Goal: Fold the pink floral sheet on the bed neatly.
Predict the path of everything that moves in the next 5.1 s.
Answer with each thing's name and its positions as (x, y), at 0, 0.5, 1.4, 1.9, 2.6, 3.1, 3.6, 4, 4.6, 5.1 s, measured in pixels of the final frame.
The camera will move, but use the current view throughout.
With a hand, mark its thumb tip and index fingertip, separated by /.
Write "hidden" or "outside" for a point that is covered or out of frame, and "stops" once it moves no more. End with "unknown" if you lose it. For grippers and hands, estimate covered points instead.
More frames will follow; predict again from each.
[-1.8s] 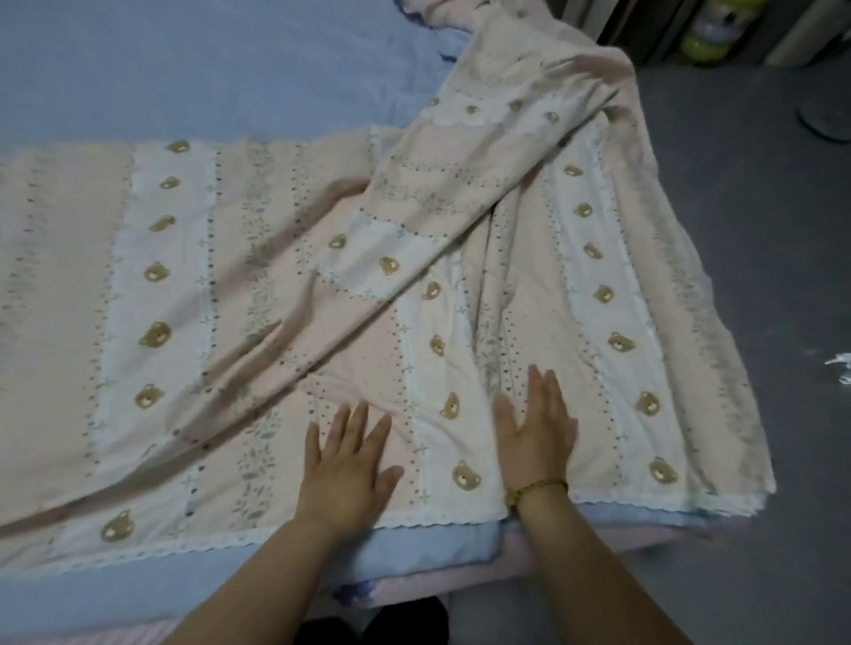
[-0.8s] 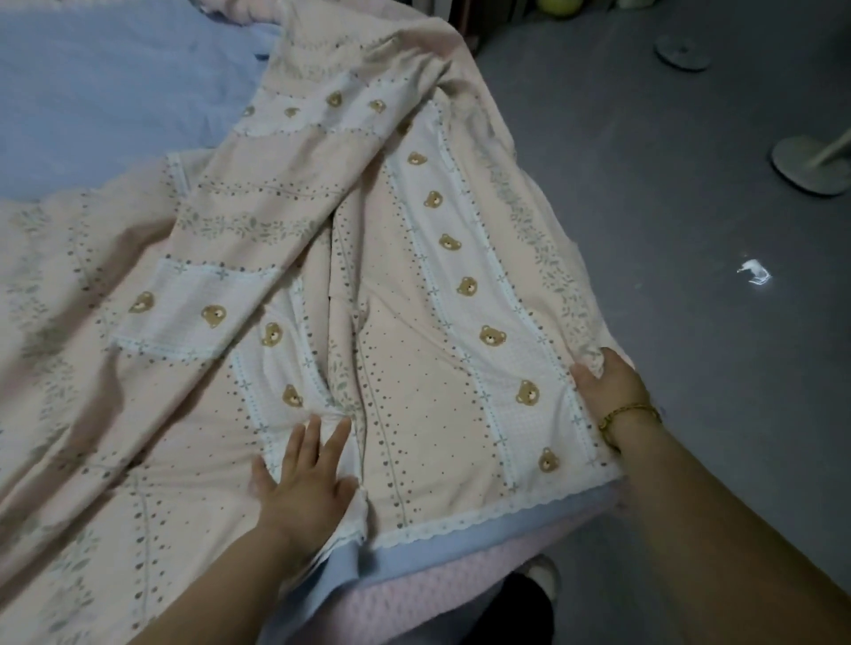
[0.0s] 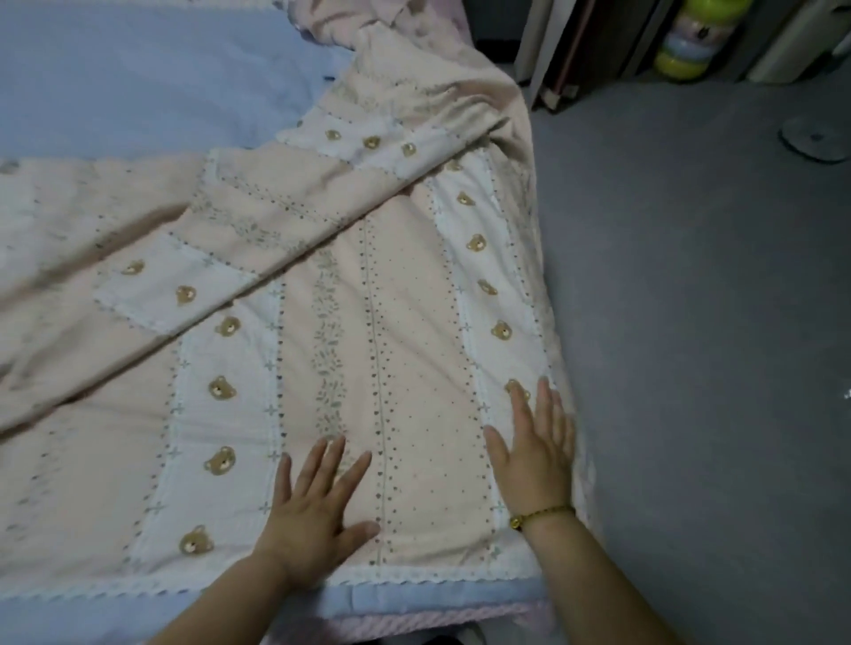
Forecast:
pink floral sheet with bear print: (266, 346) (266, 346) (7, 332) (9, 349) (116, 346) (184, 344) (292, 338) (325, 348) (349, 357) (379, 357)
left hand: (378, 496)/(371, 446) (105, 340)/(92, 328) (110, 495)/(144, 483) (76, 529)/(111, 525) (215, 508)/(238, 474) (291, 517)/(314, 457) (405, 469)/(412, 425) (481, 454)/(452, 448) (490, 537)/(473, 514) (536, 548)/(520, 529)
right hand: (480, 416)/(509, 374) (239, 362)/(266, 316) (193, 311)/(258, 261) (336, 399)/(350, 387) (456, 353)/(458, 337) (437, 335)/(444, 305) (632, 398)/(622, 398) (588, 421)/(581, 430) (631, 517)/(618, 524) (662, 531)/(642, 529)

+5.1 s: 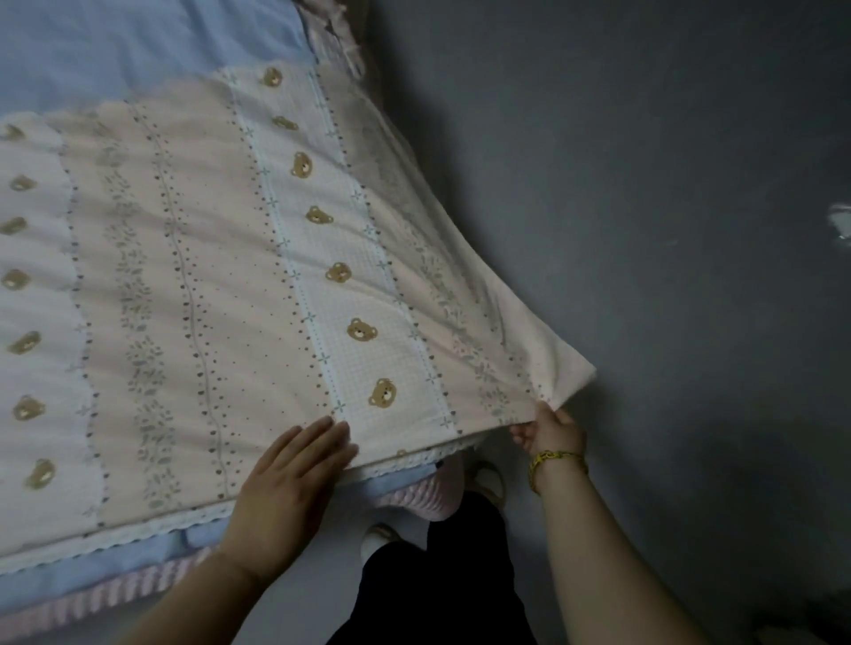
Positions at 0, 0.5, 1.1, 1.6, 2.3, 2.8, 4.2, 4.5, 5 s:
pink floral sheet with bear print: (199, 299) (231, 298) (259, 292) (294, 277) (196, 267) outside outside outside (11, 26)
left hand: (345, 455)/(358, 438) (434, 444)/(433, 420) (438, 428)/(442, 428) (469, 332)/(454, 314) (477, 294)/(480, 288) (229, 209)/(239, 182) outside/(5, 147) outside (270, 277)/(337, 304)
right hand: (536, 406)/(526, 407) (487, 426)/(466, 428) (489, 389)/(468, 403) (538, 368)/(555, 316) (556, 337)/(522, 295) (488, 204)/(446, 177) (361, 103)/(354, 121) (394, 48)/(388, 66) outside

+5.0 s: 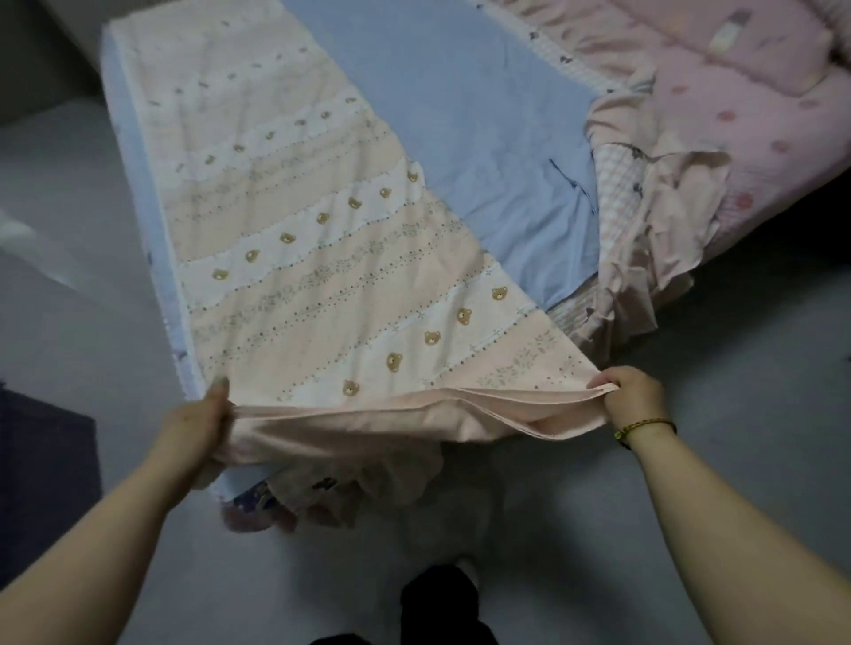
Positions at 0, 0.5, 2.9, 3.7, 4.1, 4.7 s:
pink floral sheet with bear print: (312, 233) (284, 262) (318, 174) (339, 230) (337, 231) (329, 233)
left hand: (227, 376)/(238, 411) outside (187, 343)/(195, 319) (265, 281)/(258, 291) (256, 279)/(246, 289) (310, 275)/(300, 275)
right hand: (610, 390)/(589, 385) (681, 387)/(642, 370) (553, 169)/(555, 179) (448, 183)/(461, 193) (388, 218)/(397, 212) (345, 261)/(347, 239)

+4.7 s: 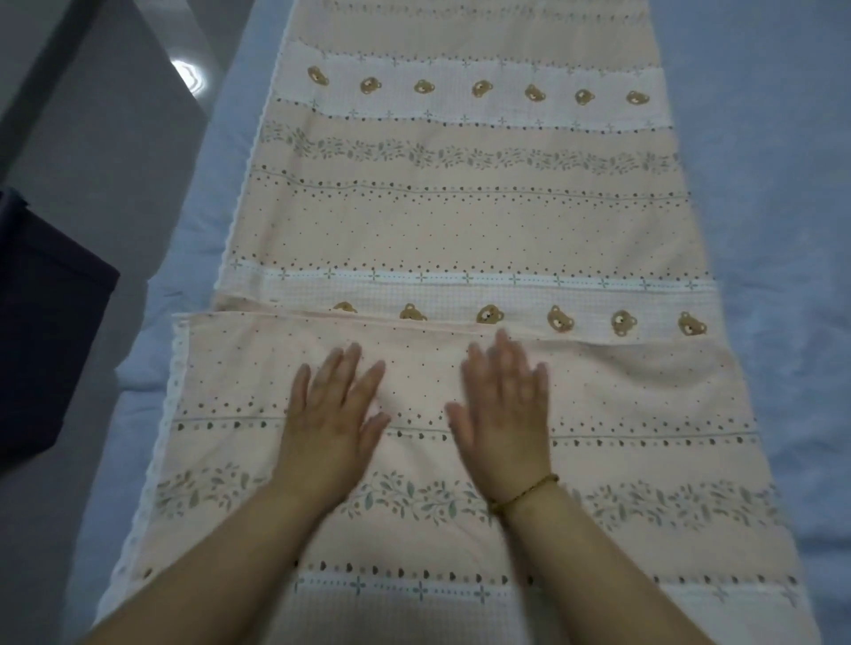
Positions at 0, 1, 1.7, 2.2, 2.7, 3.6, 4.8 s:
pink floral sheet with bear print: (465, 273) (465, 273) (465, 273) (465, 273) (465, 273) (529, 346) (483, 148)
left hand: (380, 390)/(370, 360) (382, 500)/(356, 461) (241, 423)/(315, 354) (316, 392)/(354, 359) (325, 390)/(362, 364) outside (444, 100)/(501, 122)
right hand: (451, 394)/(477, 344) (613, 562)/(625, 496) (382, 466)/(449, 441) (395, 469)/(448, 449) (374, 547)/(435, 625) (216, 572)/(303, 571) (397, 115)/(410, 163)

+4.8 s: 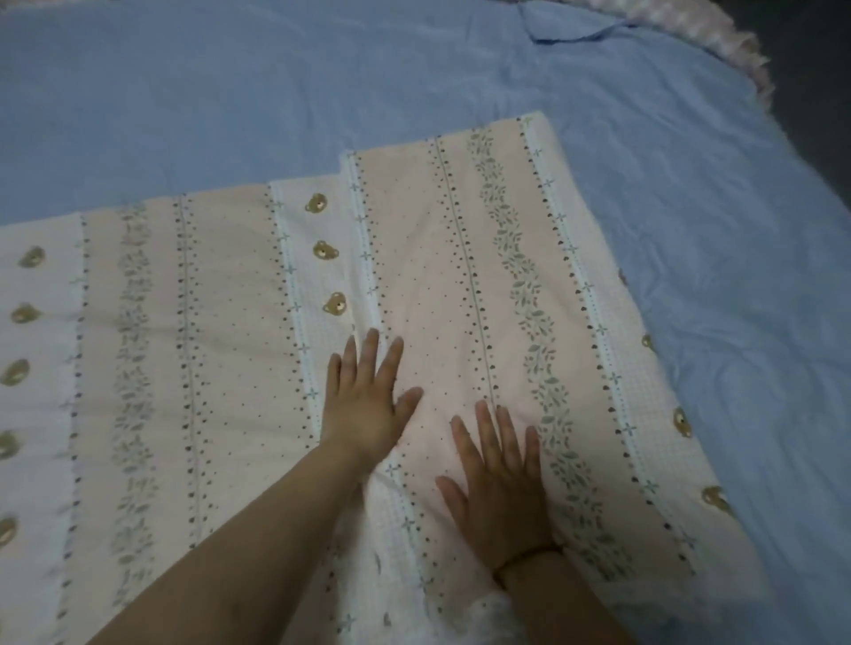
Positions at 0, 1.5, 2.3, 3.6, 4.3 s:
pink floral sheet with bear print: (326, 372) (324, 409) (324, 409) (4, 445) outside
left hand: (421, 383)/(392, 323) (567, 600)/(478, 480) (684, 464)/(639, 432) outside (12, 620)/outside
right hand: (445, 445)/(458, 424) (684, 457)/(695, 405) (610, 205)/(582, 225) (63, 283)/(79, 249) (45, 442)/(40, 383)

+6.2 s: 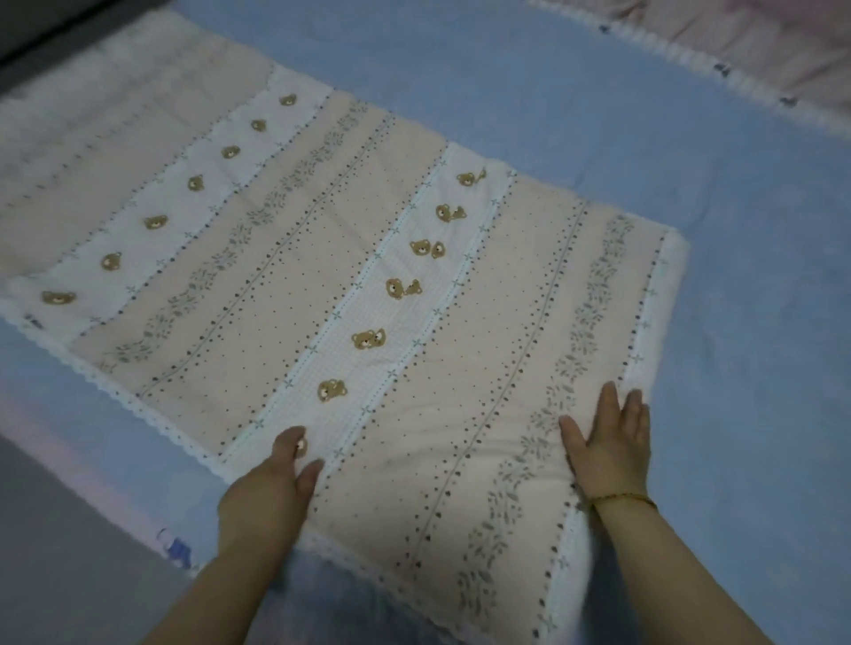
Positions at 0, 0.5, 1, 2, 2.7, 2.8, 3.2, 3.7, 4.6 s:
pink floral sheet with bear print: (352, 306) (367, 302) (385, 297) (221, 221) (207, 212) (207, 212) (207, 212) (207, 212) (170, 201)
left hand: (316, 453)/(294, 417) (672, 455)/(641, 374) (601, 317)/(627, 283) (217, 228)/(220, 219) (185, 221)/(173, 211) (183, 232)/(165, 213) (196, 302)/(206, 303) (325, 353)/(312, 348) (111, 188)/(114, 157)

